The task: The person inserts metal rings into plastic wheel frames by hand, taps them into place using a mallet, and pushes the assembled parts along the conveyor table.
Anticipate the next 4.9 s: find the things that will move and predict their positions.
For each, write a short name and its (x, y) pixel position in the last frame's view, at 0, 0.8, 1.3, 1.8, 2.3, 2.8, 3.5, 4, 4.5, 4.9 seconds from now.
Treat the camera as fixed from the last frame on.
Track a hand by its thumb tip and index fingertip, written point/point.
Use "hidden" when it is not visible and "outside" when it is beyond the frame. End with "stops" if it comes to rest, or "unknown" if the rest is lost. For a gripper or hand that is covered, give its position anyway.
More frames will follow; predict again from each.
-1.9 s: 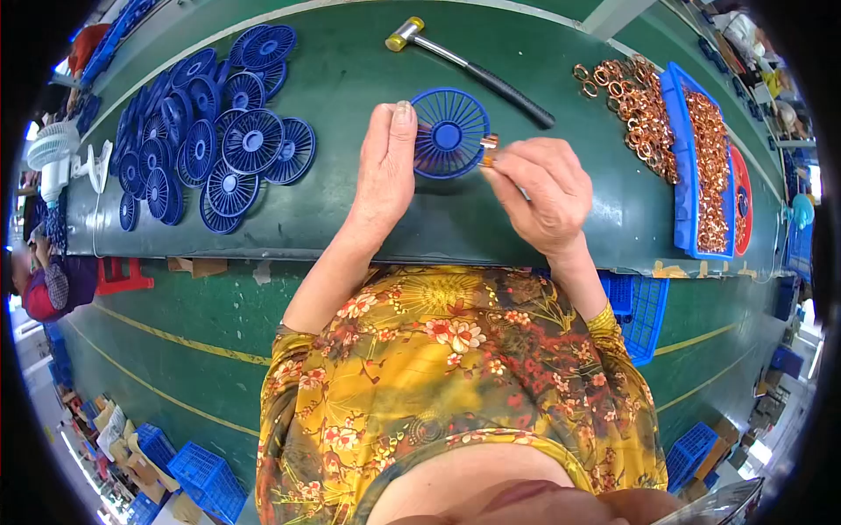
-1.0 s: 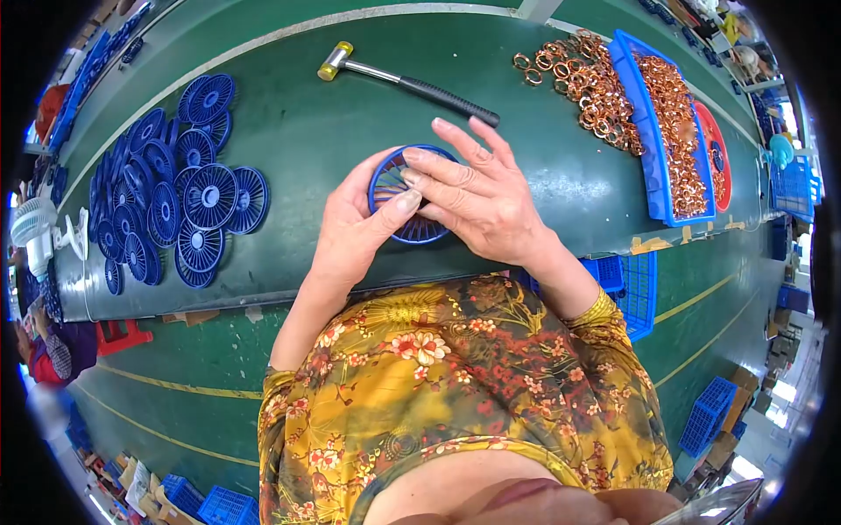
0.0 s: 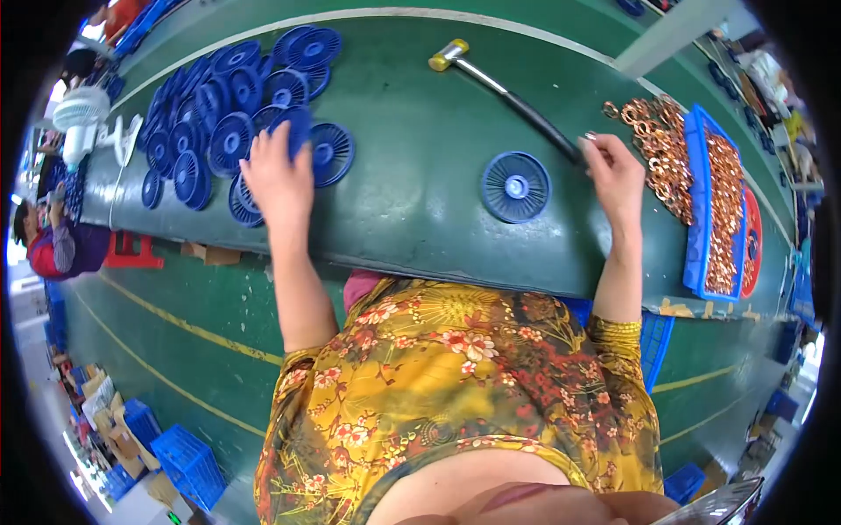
blue plastic spoked wheel: (288, 134) (497, 160) (500, 177) (487, 173) (472, 175) stops
blue plastic spoked wheel: (326, 154) (326, 154) (326, 154) (326, 154) (327, 148) (402, 135) (486, 158) (464, 172) (440, 130) (440, 130)
copper metal ring: (587, 138) (504, 165) (500, 178) hidden hidden hidden hidden hidden hidden hidden
copper metal ring: hidden hidden hidden hidden hidden (569, 120) (498, 159) (469, 179) hidden hidden
left hand: (309, 145)/(281, 124) (476, 167)/(478, 143) (491, 188)/(482, 141) (479, 188)/(485, 158) (380, 162)/(349, 126) (375, 130)/(385, 122) (475, 179)/(467, 152) (461, 177)/(445, 141) (399, 182)/(374, 137) (269, 189)/(241, 178)
right hand: (584, 142)/(587, 141) (496, 179)/(512, 180) (503, 189)/(508, 163) (591, 104)/(611, 97) (602, 113)/(610, 123) (564, 137)/(578, 132) (491, 163)/(508, 149) (523, 170)/(516, 137) (625, 121)/(632, 126) (614, 118)/(619, 118)

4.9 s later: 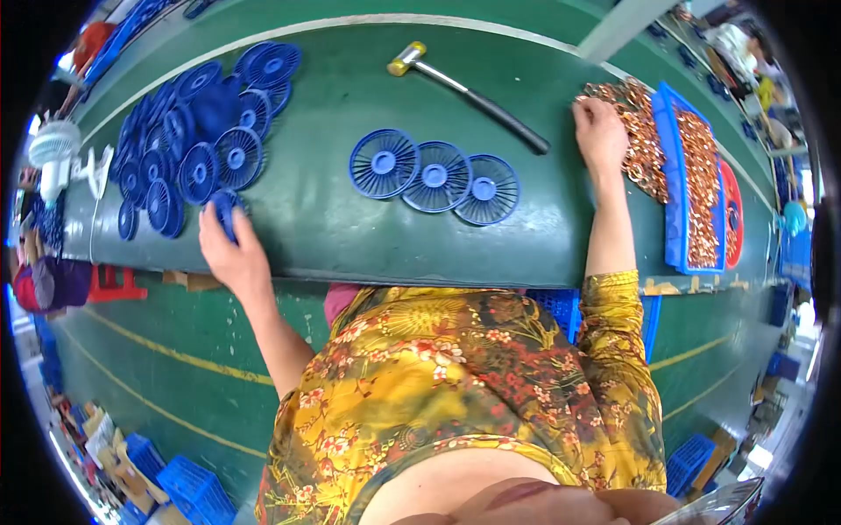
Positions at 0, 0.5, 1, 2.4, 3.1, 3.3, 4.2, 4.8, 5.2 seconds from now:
blue plastic spoked wheel: (229, 215) (329, 190) (373, 171) (375, 176) (399, 176) (319, 148) (314, 163) stops
blue plastic spoked wheel: (223, 224) (223, 224) (223, 224) (223, 224) (223, 224) (223, 224) (223, 224) (203, 212) (426, 152)
copper metal ring: hidden (522, 128) (418, 187) (384, 183) (405, 176) hidden hidden hidden hidden
copper metal ring: hidden hidden hidden hidden hidden hidden hidden (542, 92) (483, 160)
left hand: (238, 211)/(210, 203) (347, 216)/(315, 172) (335, 171)/(357, 162) (377, 184)/(356, 153) (397, 189)/(375, 154) (322, 166)/(311, 139) (369, 193)/(351, 155) (205, 214)/(192, 208) (378, 136)/(405, 137)
right hand: (579, 105)/(584, 104) (519, 144)/(526, 137) (416, 208)/(427, 198) (506, 98)/(501, 76) (427, 172)/(415, 140) (554, 89)/(573, 86) (556, 106)/(568, 112) (548, 104)/(548, 99) (475, 186)/(491, 173)

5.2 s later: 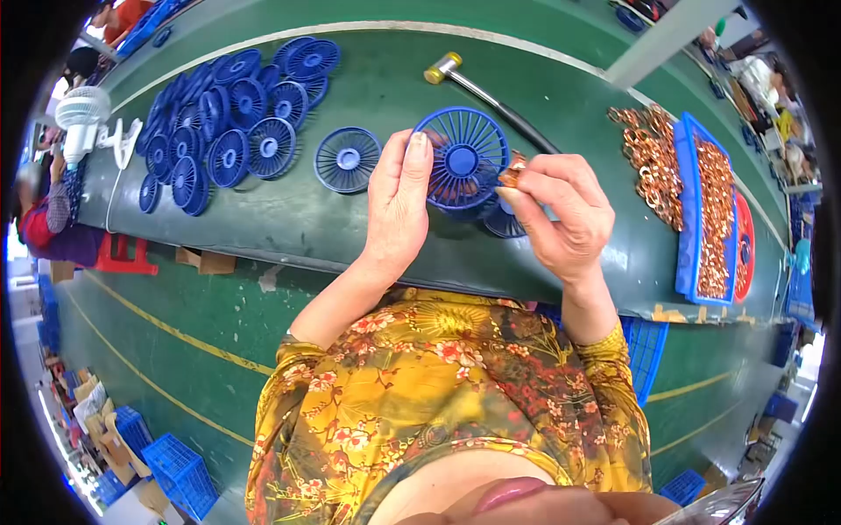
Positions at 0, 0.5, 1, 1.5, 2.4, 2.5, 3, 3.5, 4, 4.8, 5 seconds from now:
blue plastic spoked wheel: (459, 157) (488, 173) (497, 211) (595, 256) (576, 236) stops
blue plastic spoked wheel: (269, 147) (269, 147) (269, 147) (269, 147) (260, 139) (255, 140) (466, 168) (474, 174) (475, 179) (463, 232) (460, 254)
copper metal ring: hidden hidden hidden hidden (560, 129) (532, 148) (485, 191) (493, 176) (481, 181) hidden hidden
left hand: (416, 137)/(440, 141) (482, 192)/(469, 171) (494, 220)/(492, 178) (580, 280)/(605, 275) (278, 157)/(257, 141) (263, 149)/(247, 136) (416, 155)/(436, 137) (456, 174)/(450, 144) (463, 183)/(455, 153) (453, 220)/(457, 179) (460, 246)/(461, 198)
right hand: (502, 193)/(519, 182) (494, 192)/(506, 189) (501, 223)/(498, 196) (626, 133)/(635, 140) (561, 144)/(563, 136) (534, 161)/(538, 153) (473, 212)/(491, 206) (483, 197)/(497, 193) (477, 190)/(490, 191) (468, 248)/(463, 218) (463, 273)/(453, 244)

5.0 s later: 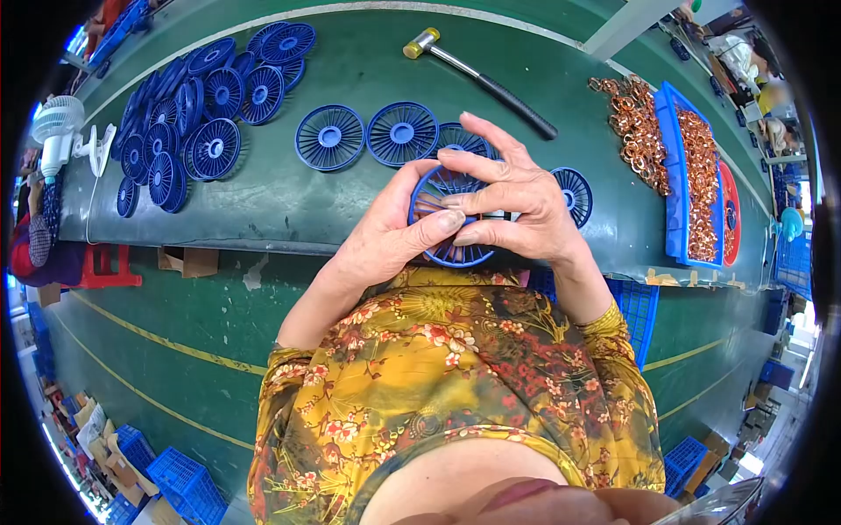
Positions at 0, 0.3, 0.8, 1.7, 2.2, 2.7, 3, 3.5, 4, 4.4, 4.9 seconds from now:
yellow-headed mallet: (480, 79) (480, 79) (477, 75) (604, 259) (609, 271) (594, 227) (579, 217) (601, 215) (527, 200) (533, 167) (508, 160)
blue plastic spoked wheel: (501, 169) (501, 169) (501, 169) (501, 169) (501, 169) (533, 170) (539, 169) (570, 119) stops
blue plastic spoked wheel: (460, 144) (460, 144) (460, 144) (460, 144) (460, 144) (460, 144) (460, 144) (471, 159) (465, 161) (522, 137) (522, 137)
blue plastic spoked wheel: (402, 134) (402, 134) (402, 134) (402, 134) (402, 134) (402, 134) (402, 134) (402, 134) (408, 142) (412, 147) (443, 128)
blue plastic spoked wheel: (568, 198) (568, 198) (568, 198) (575, 193) (612, 155) stops
blue plastic spoked wheel: (459, 217) (435, 202) (271, 155) stops
left hand: (458, 208)/(453, 163) (433, 196)/(425, 153) (299, 171)/(284, 152) (558, 222)/(579, 140) (506, 207)/(546, 123) (524, 201)/(546, 111) (521, 201)/(536, 103) (476, 190)/(497, 95) (458, 191)/(468, 84) (418, 178)/(420, 77) (355, 167)/(329, 74)
right hand: (461, 238)/(449, 208) (437, 220)/(425, 178) (502, 101)/(505, 83) (606, 289)/(608, 266) (615, 295)/(612, 275) (604, 264)/(607, 234) (589, 246)/(590, 219) (601, 253)/(601, 223) (549, 231)/(547, 204) (544, 213)/(541, 177) (531, 190)/(524, 166)

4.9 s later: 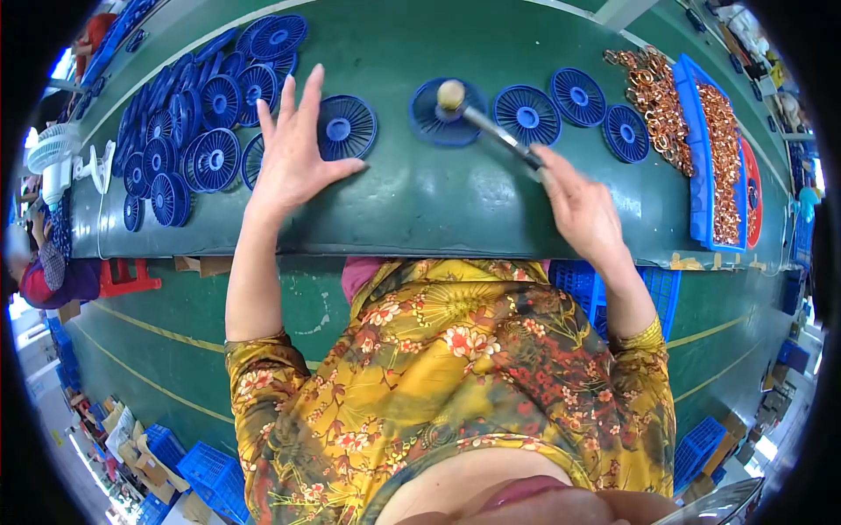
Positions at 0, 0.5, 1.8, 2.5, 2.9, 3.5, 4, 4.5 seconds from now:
yellow-headed mallet: (518, 147) (455, 139) (544, 166) outside (533, 58) stops
blue plastic spoked wheel: (448, 112) (467, 91) (467, 91) hidden hidden hidden hidden hidden
blue plastic spoked wheel: (340, 130) (374, 139) (407, 105) hidden hidden hidden hidden hidden
blue plastic spoked wheel: (259, 161) (259, 161) (349, 181) (343, 18) outside stops
blue plastic spoked wheel: (277, 37) (277, 37) (277, 37) (277, 37) (277, 37) (315, 51) (409, 100) (502, 147)
copper metal ring: hidden hidden hidden hidden hidden (536, 111) (536, 130) (515, 143)
left hand: (357, 162)/(317, 69) (390, 178)/(343, 82) (376, 211)/(326, 144) outside (413, 13)/outside (349, 74)/(312, 27) (397, 96)/(393, 92) (479, 144)/(479, 127)
right hand: (545, 176)/(536, 151) (482, 171)/(468, 131) (552, 186)/(566, 176) (489, 9)/(507, 7) (589, 56)/(605, 59) (536, 95)/(546, 98) (530, 148)/(540, 138) (500, 156)/(520, 159)

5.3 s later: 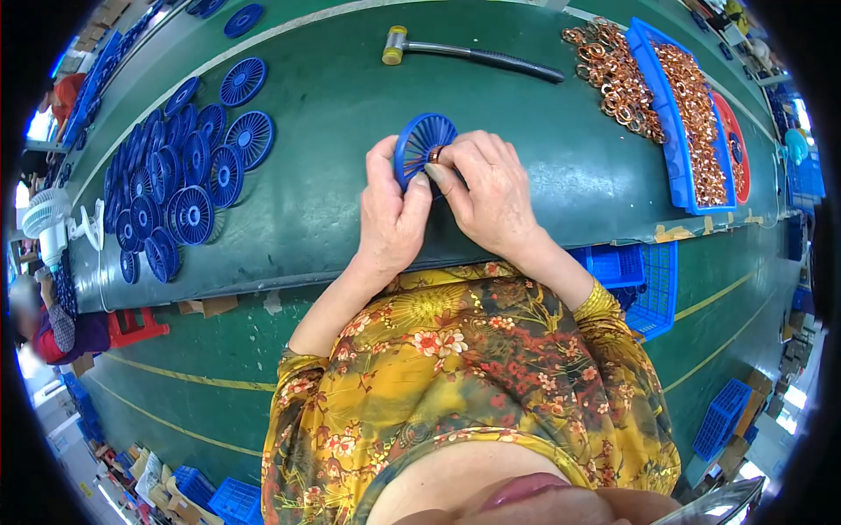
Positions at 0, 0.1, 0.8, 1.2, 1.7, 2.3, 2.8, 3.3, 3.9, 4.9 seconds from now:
blue plastic spoked wheel: (427, 152) (434, 155) (463, 193) (438, 147) (434, 154) stops
blue plastic spoked wheel: (248, 139) (248, 139) (248, 139) (248, 139) (239, 141) (258, 128) (286, 89) (317, 107) (424, 147) (437, 198)
copper metal ring: (435, 155) (441, 157) (469, 206) hidden hidden hidden hidden hidden hidden hidden
copper metal ring: hidden hidden hidden hidden hidden (482, 141) (486, 139) (475, 147) (435, 151) hidden
left hand: (418, 175)/(403, 138) (421, 172)/(409, 126) (460, 208)/(450, 156) (441, 173)/(452, 135) (282, 137)/(234, 116) (237, 141)/(223, 125) (304, 96)/(260, 76) (323, 99)/(301, 103) (411, 172)/(401, 149) (420, 183)/(426, 152)
right hand: (436, 173)/(445, 163) (445, 159)/(455, 136) (475, 204)/(461, 152) (591, 72)/(601, 77) (563, 107)/(568, 109) (482, 156)/(487, 150) (488, 156)/(491, 146) (474, 166)/(481, 154) (436, 172)/(441, 163) (438, 206)/(441, 188)

